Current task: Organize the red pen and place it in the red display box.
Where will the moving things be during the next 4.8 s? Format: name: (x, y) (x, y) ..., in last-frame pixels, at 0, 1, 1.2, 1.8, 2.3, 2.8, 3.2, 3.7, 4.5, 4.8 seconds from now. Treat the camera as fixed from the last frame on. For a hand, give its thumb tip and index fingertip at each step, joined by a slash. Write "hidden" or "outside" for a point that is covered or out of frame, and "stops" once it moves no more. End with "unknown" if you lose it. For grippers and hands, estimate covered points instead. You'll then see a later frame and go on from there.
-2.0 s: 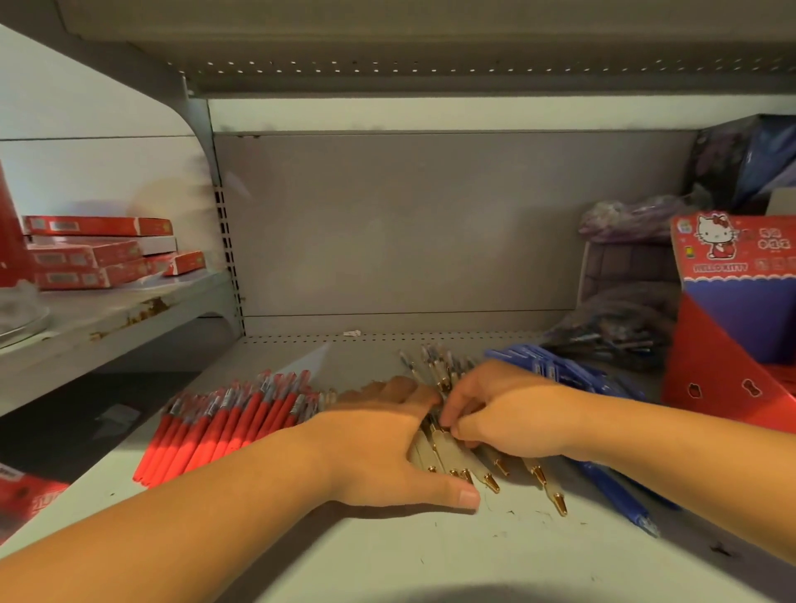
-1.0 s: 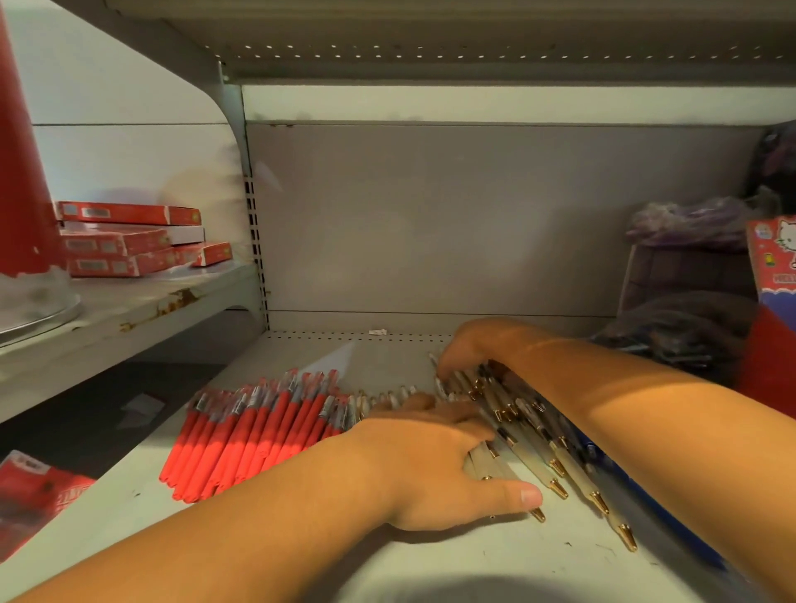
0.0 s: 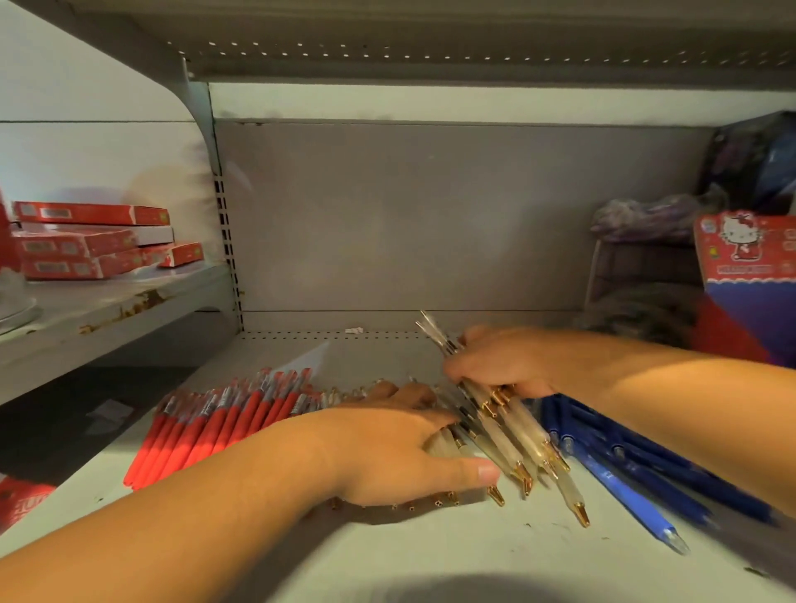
bunch of white pens with gold tips: (488, 429) (444, 456) (445, 456) (446, 461) (440, 459) (445, 456) (447, 459) (459, 453) (457, 450) (446, 449)
left hand: (501, 467)/(484, 407) (493, 384)/(457, 377) (491, 381)/(459, 378) (495, 378)/(476, 361) (479, 377)/(470, 377) (503, 401)/(478, 371) (501, 407)/(490, 375) (528, 390)/(501, 387) (507, 381)/(503, 362) (476, 333)/(480, 333)
right hand: (444, 379)/(450, 383) (573, 578)/(483, 398) (551, 565)/(483, 392) (533, 555)/(484, 446) (514, 548)/(471, 440) (533, 397)/(520, 405) (553, 458)/(532, 430) (573, 523)/(532, 440) (572, 513)/(535, 464) (576, 513)/(546, 472)

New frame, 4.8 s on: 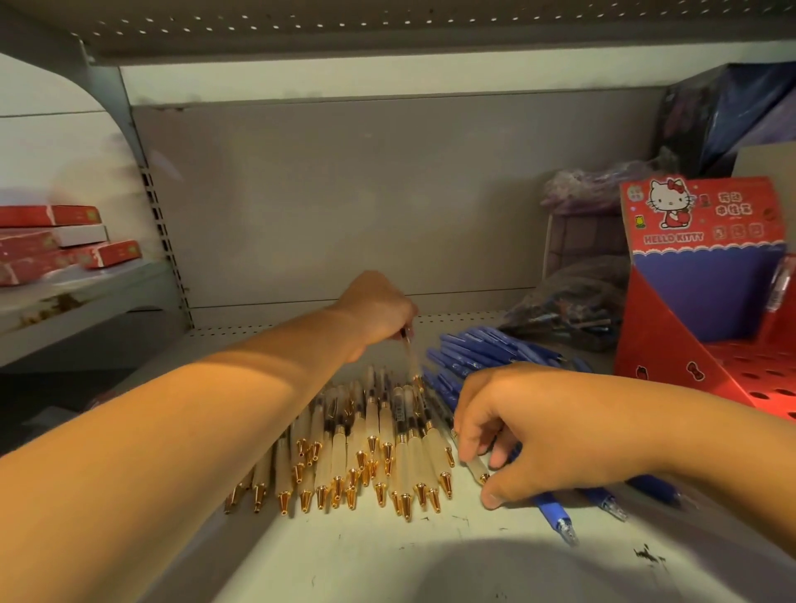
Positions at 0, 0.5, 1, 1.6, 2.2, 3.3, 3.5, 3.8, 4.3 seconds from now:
bunch of white pens with gold tips: (363, 441) (362, 451) (360, 452) (351, 444) (293, 452) (330, 444) (340, 442) (349, 445) (352, 428)
bunch of blue pens: (504, 363) (504, 363) (504, 363) (504, 363) (504, 363) (504, 363) (504, 363) (504, 363) (530, 403)
left hand: (409, 319)/(415, 319) (433, 375)/(423, 367) (433, 369)/(421, 368) (428, 365)/(419, 362) (272, 354)/(269, 358) (348, 370)/(344, 379) (344, 367)/(333, 373) (409, 382)/(397, 351) (479, 490)/(466, 442)
right hand: (474, 504)/(453, 461) (443, 508)/(412, 398) (413, 527)/(415, 452) (371, 486)/(406, 443) (347, 551)/(364, 398) (420, 525)/(386, 383) (455, 502)/(419, 396) (455, 457)/(425, 388) (520, 364)/(530, 362)

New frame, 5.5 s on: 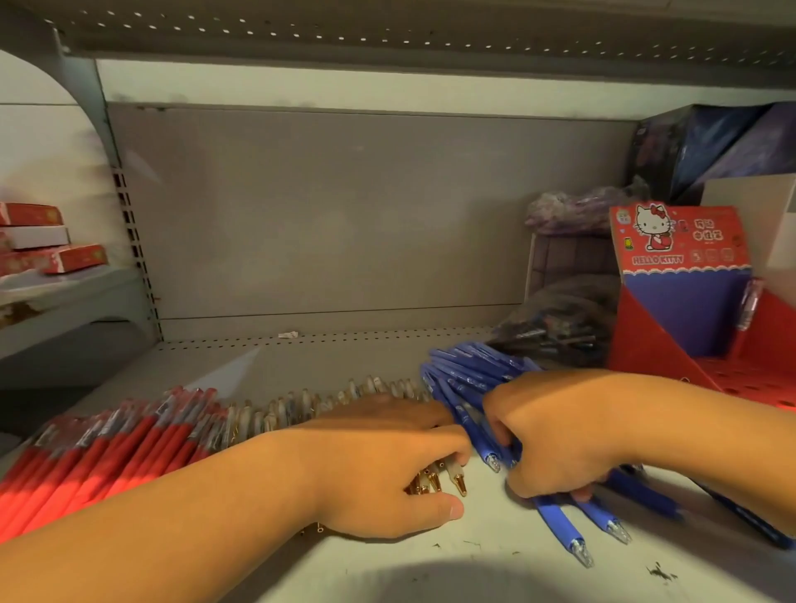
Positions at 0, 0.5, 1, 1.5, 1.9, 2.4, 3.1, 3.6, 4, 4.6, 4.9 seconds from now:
bunch of white pens with gold tips: (333, 429) (323, 434) (318, 431) (410, 460) stops
bunch of blue pens: (498, 404) (515, 428) (521, 431) (528, 425) (536, 422) (529, 424) (547, 413) (534, 398) (527, 403) (493, 413) (500, 418)
left hand: (463, 505)/(454, 468) (463, 502)/(462, 462) (463, 503)/(449, 459) (493, 516)/(513, 442) (531, 507)/(521, 438) (528, 480)/(502, 467) (505, 445)/(461, 427) (459, 371)/(436, 371) (461, 390)/(444, 391) (468, 362)/(453, 359) (486, 367)/(462, 371)
right hand: (520, 486)/(523, 470) (479, 405)/(476, 398) (428, 393)/(449, 396) (514, 382)/(567, 391) (557, 418)/(564, 422) (549, 429)/(545, 409) (530, 452)/(558, 439) (545, 421)/(583, 427) (508, 402)/(533, 401) (481, 407)/(488, 415) (492, 418)/(519, 432)

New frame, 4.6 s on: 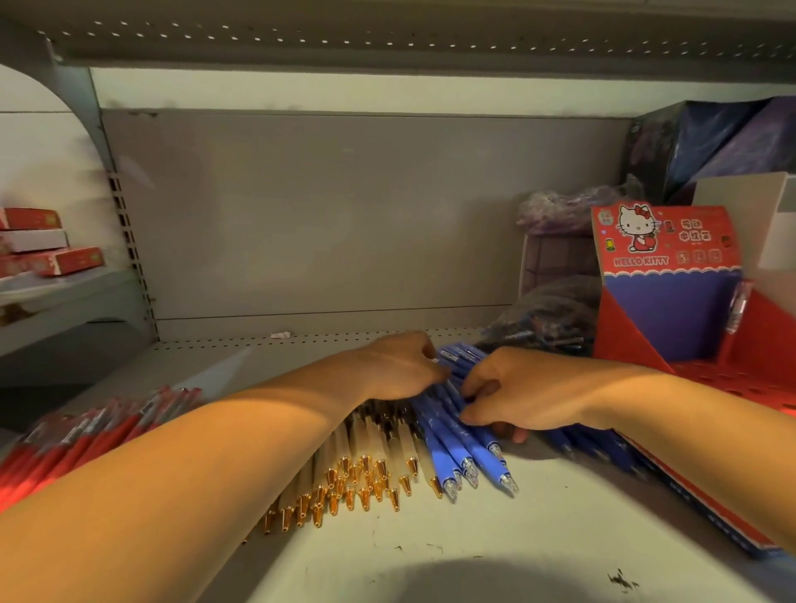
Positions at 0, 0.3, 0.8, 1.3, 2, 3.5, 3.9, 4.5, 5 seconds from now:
bunch of blue pens: (458, 416) (462, 422) (486, 413) (500, 417) (492, 409) (510, 433) (486, 424) stops
left hand: (449, 363)/(437, 361) (467, 369)/(447, 372) (486, 406)/(471, 403) (479, 406)/(494, 426) (529, 497)/(490, 469) (510, 459)/(507, 447) (485, 369)/(451, 369) (505, 397)/(482, 398) (522, 386)/(498, 386)
right hand: (458, 410)/(467, 417) (468, 421)/(495, 435) (462, 373)/(492, 370) (456, 378)/(478, 377) (439, 386)/(456, 377) (499, 423)/(507, 396) (528, 495)/(519, 444) (547, 507)/(539, 450) (547, 528)/(507, 445)

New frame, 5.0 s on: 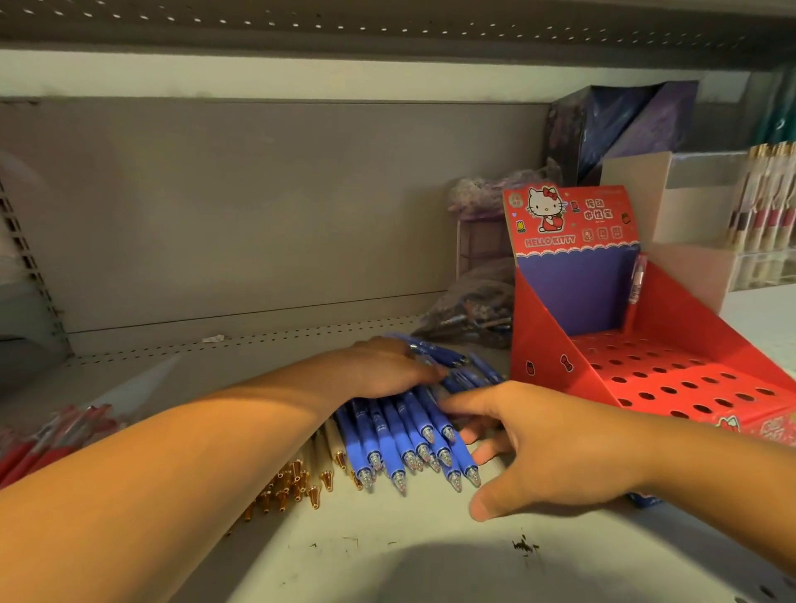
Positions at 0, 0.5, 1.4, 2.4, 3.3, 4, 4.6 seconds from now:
bunch of blue pens: (410, 413) (405, 420) (413, 430) (412, 431) (406, 434) (407, 442) (429, 429)
left hand: (449, 370)/(431, 372) (450, 381)/(448, 389) (445, 398)/(428, 368) (444, 393)/(437, 373) (462, 397)/(429, 383) (455, 394)/(459, 409) (453, 445)/(462, 419)
right hand: (460, 506)/(427, 429) (488, 427)/(433, 415) (441, 419)/(442, 402) (440, 417)/(449, 401) (487, 528)/(466, 445) (478, 421)/(456, 419) (385, 355)/(406, 356)

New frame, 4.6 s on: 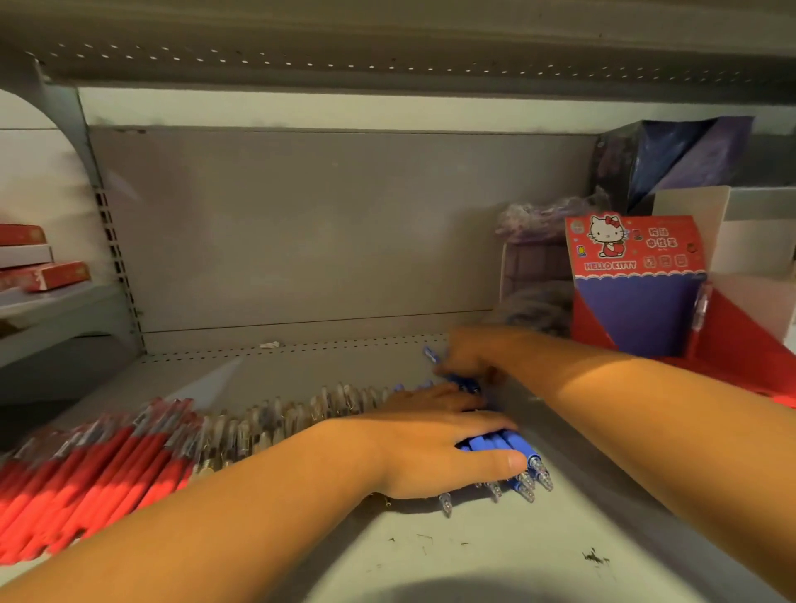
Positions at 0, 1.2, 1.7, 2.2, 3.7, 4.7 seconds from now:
bunch of blue pens: (485, 441) (488, 443) (494, 455) (477, 451) (483, 445) (426, 474)
left hand: (520, 455)/(522, 433) (528, 444)/(521, 443) (531, 427)/(519, 422) (511, 390)/(491, 362) (522, 487)/(477, 392) (161, 424)/(157, 433)
right hand: (437, 369)/(457, 371) (527, 401)/(530, 437) (538, 431)/(518, 438) (532, 430)/(500, 423) (496, 487)/(466, 390) (256, 433)/(250, 400)

